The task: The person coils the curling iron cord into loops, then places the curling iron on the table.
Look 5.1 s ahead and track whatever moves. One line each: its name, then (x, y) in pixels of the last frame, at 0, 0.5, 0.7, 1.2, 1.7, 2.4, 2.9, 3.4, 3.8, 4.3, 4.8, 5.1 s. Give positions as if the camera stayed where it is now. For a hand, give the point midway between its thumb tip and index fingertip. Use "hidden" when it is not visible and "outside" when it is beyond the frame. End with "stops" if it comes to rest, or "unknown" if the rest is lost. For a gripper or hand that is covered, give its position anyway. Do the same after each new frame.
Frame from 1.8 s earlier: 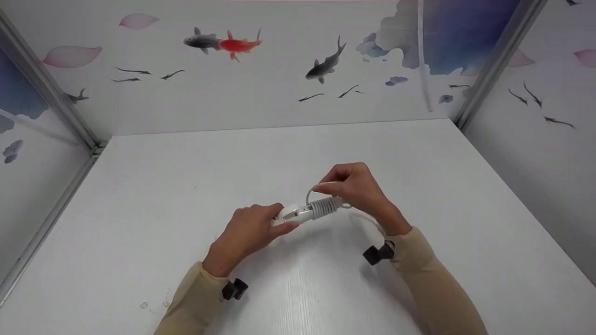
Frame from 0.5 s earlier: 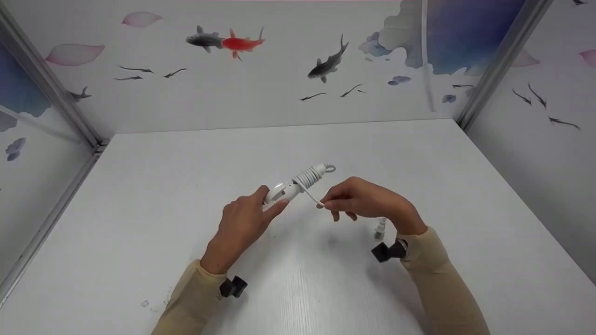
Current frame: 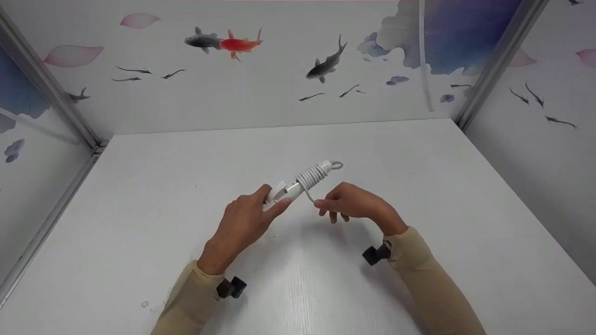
white curling iron with cord: (291, 192) (298, 203) (300, 208) (305, 228) (301, 222) (298, 214) (293, 209) (289, 202) (285, 191) (286, 187) (292, 190) (297, 198)
left hand: (287, 203) (293, 216) (294, 221) (299, 236) (297, 232) (294, 223) (291, 218) (289, 213) (284, 202) (285, 197) (290, 199) (296, 206)
right hand: (323, 212) (323, 205) (333, 206) (325, 214) (317, 206) (318, 200) (315, 199) (314, 201) (316, 212) (331, 206) (331, 207) (329, 200)

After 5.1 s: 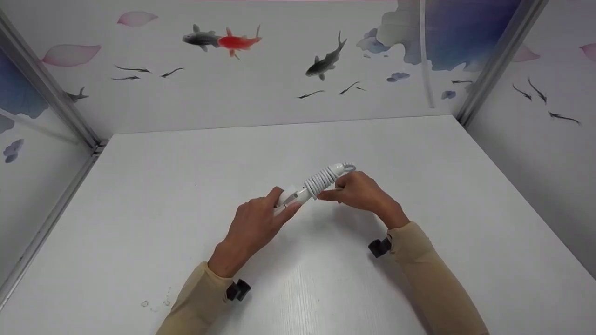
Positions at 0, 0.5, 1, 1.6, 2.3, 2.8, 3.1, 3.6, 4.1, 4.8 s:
white curling iron with cord: (297, 197) (307, 216) (311, 228) (294, 206) (289, 194) (296, 199) (302, 212) (305, 237) (302, 244) (298, 224)
left hand: (296, 205) (303, 223) (307, 232) (294, 215) (288, 205) (294, 209) (298, 220) (303, 242) (299, 249) (294, 229)
right hand: (329, 199) (335, 203) (327, 205) (317, 203) (319, 218) (322, 214) (327, 214) (326, 225) (321, 225) (314, 197)

